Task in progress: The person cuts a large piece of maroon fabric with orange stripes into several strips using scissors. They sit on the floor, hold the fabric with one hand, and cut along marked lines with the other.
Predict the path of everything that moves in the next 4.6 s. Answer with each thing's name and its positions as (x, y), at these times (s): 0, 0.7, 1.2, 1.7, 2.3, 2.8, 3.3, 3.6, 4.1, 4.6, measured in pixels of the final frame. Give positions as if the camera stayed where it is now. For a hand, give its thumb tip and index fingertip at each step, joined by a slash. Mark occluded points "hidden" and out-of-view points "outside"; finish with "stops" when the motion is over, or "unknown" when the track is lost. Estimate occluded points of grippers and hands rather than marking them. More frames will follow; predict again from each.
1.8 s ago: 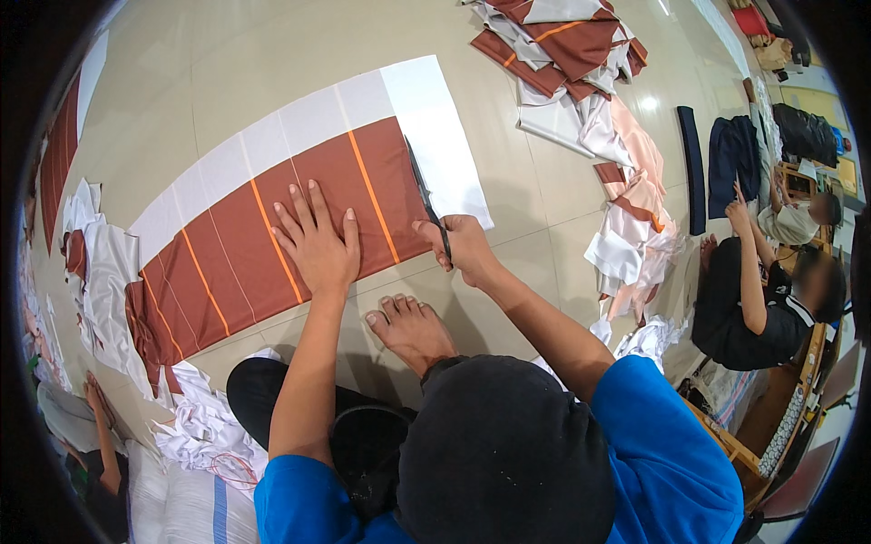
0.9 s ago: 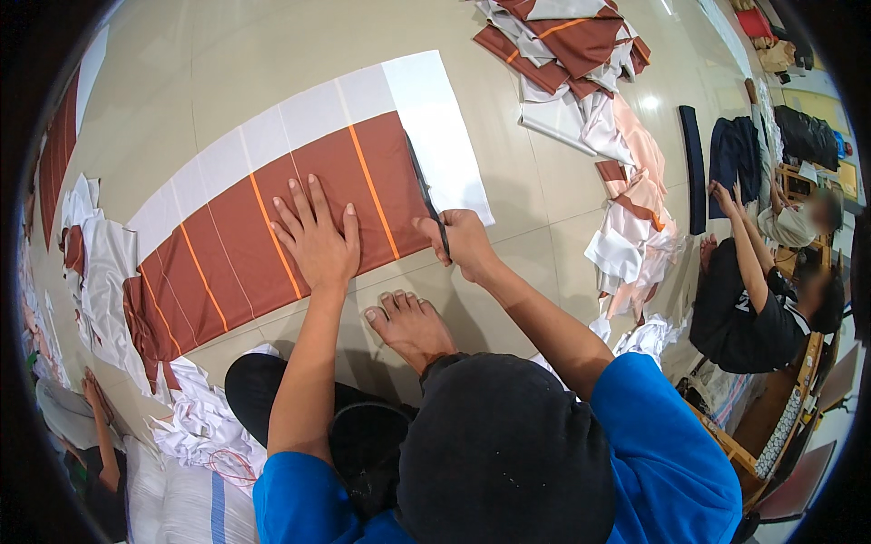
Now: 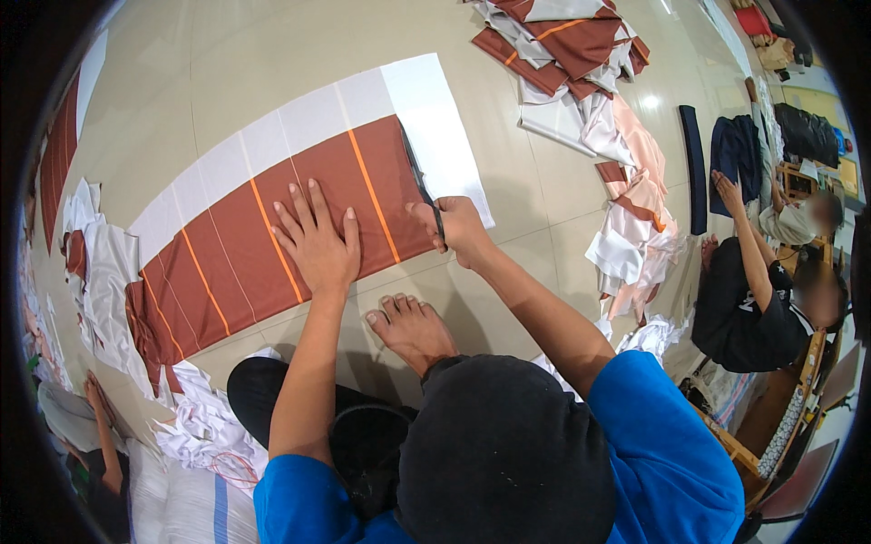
black tailor's scissors: (423, 189) (422, 183) (421, 174) (419, 173) (417, 165) (417, 165) (414, 155) (413, 155) (410, 146) (408, 138)
right hand: (410, 207)/(429, 222) (408, 205)/(428, 217) (409, 196)/(424, 208) (406, 197)/(425, 208) (405, 187)/(424, 204) (404, 187)/(423, 202) (401, 176)/(418, 192) (401, 176)/(417, 192) (396, 167)/(412, 180) (394, 159)/(409, 173)

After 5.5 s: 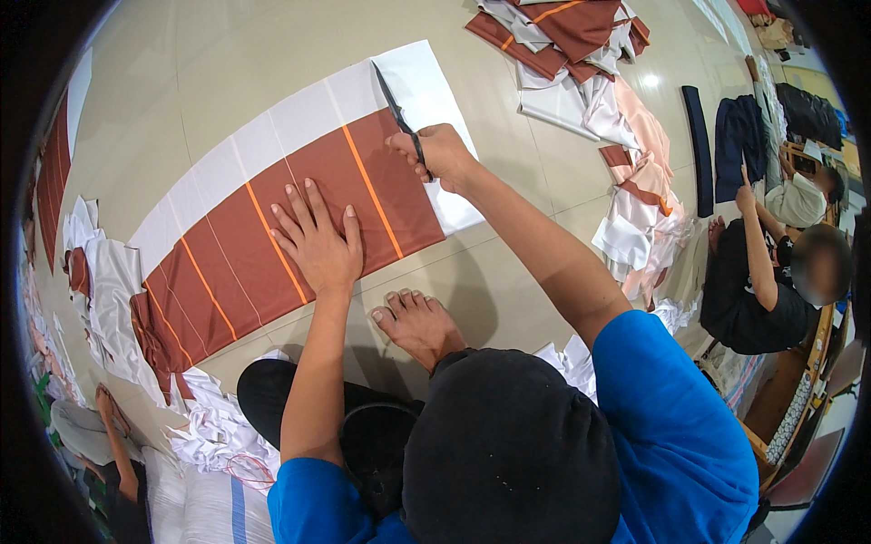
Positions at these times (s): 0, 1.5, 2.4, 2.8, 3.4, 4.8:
black tailor's scissors: (400, 121) (398, 107) (563, 338) (458, 159) (379, 86) (440, 67)
maroon fabric with orange stripes and white border: (275, 219) (275, 219) (266, 229) (258, 226) (280, 204) (308, 183)
white fabric end strip: (437, 114) (437, 114) (568, 329) (565, 353) stops
right hand: (389, 144)/(404, 156) (387, 125)/(403, 137) (549, 335)/(565, 329) (453, 191)/(479, 176) (385, 112)/(407, 86) (456, 92)/(467, 74)

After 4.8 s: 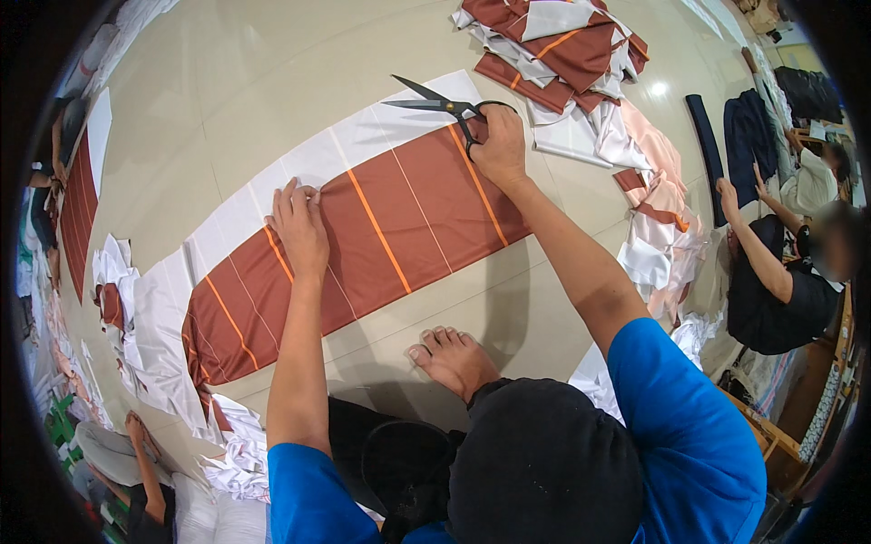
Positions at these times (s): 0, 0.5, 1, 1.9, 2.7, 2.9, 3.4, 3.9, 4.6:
black tailor's scissors: (455, 107) (419, 129) (436, 124) (491, 327) (476, 310) (476, 309) (483, 311) (475, 306) (475, 304)
left hand: (315, 197)/(312, 193) (324, 193)/(310, 178) (365, 206)/(334, 176) (364, 212)/(326, 185) (372, 234)/(329, 212) unknown
right hand: (472, 130)/(481, 112) (442, 156)/(447, 131) (438, 149)/(460, 127) (493, 351)/(504, 361) (475, 332)/(486, 347) (471, 330)/(484, 345) (501, 314)/(496, 346) (471, 327)/(483, 340) (472, 327)/(485, 342)

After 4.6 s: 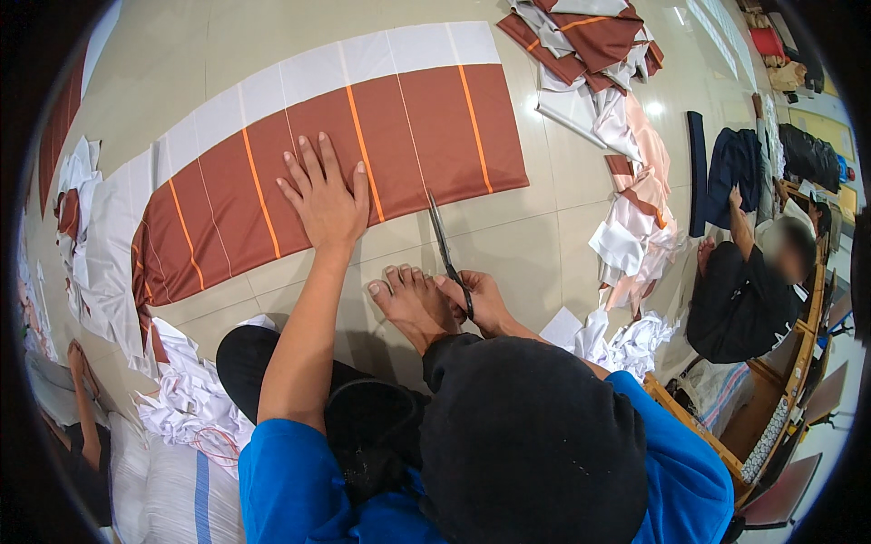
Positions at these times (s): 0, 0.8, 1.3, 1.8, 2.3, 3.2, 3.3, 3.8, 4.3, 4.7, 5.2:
black tailor's scissors: (445, 254) (446, 256) (445, 258) (443, 248) (441, 247) (438, 231) (438, 231) (436, 225) (434, 216) (434, 216) (431, 203)
right hand: (438, 277)/(449, 296) (438, 281)/(453, 298) (439, 281)/(451, 300) (433, 268)/(446, 287) (433, 270)/(447, 289) (429, 254)/(442, 273) (429, 254)/(442, 273) (428, 248)/(441, 267) (425, 237)/(437, 254) (424, 240)/(441, 256) (422, 227)/(441, 243)

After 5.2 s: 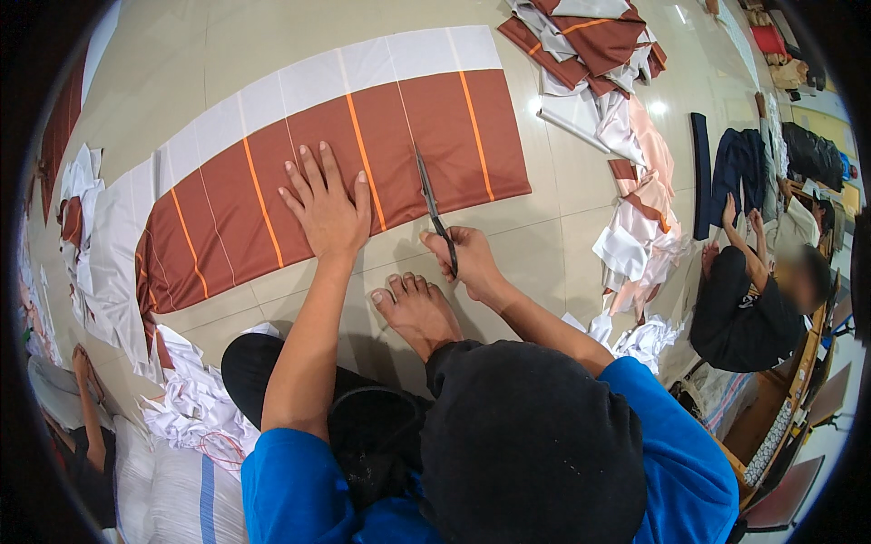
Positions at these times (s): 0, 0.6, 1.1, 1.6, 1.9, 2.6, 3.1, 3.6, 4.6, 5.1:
black tailor's scissors: (433, 211) (431, 209) (429, 198) (429, 197) (427, 189) (426, 183) (423, 174) (421, 164) (416, 149) (416, 150)
right hand: (424, 235)/(444, 251) (421, 233)/(441, 249) (417, 218)/(438, 236) (417, 221)/(436, 238) (416, 209)/(433, 227) (413, 203)/(432, 221) (411, 195)/(423, 211) (407, 183)/(425, 200) (404, 171)/(422, 186) (403, 173)/(422, 185)

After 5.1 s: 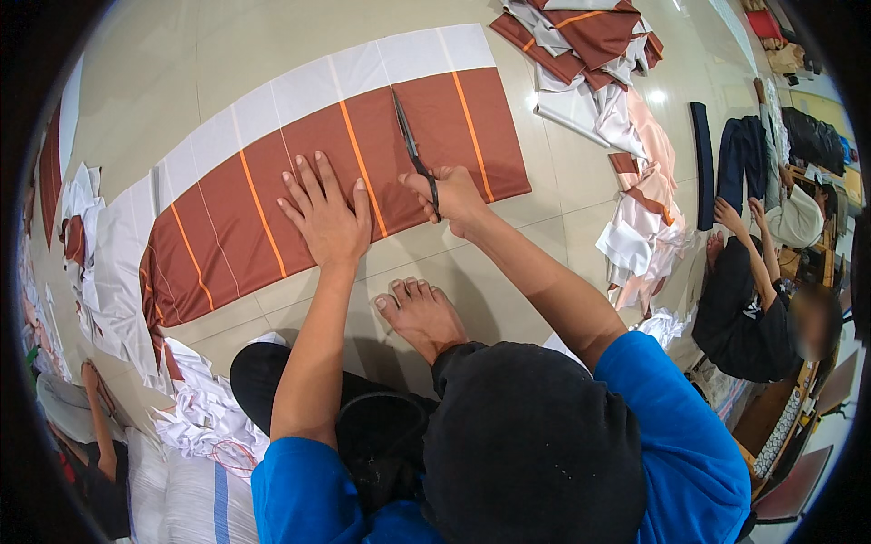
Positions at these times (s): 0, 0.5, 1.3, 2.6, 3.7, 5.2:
black tailor's scissors: (414, 154) (411, 143) (408, 133) (404, 120) (399, 104) (465, 78)
right hand: (401, 177)/(421, 188) (398, 165)/(420, 179) (395, 155)/(411, 168) (391, 141)/(403, 155) (385, 123)/(399, 134) (460, 118)/(481, 116)

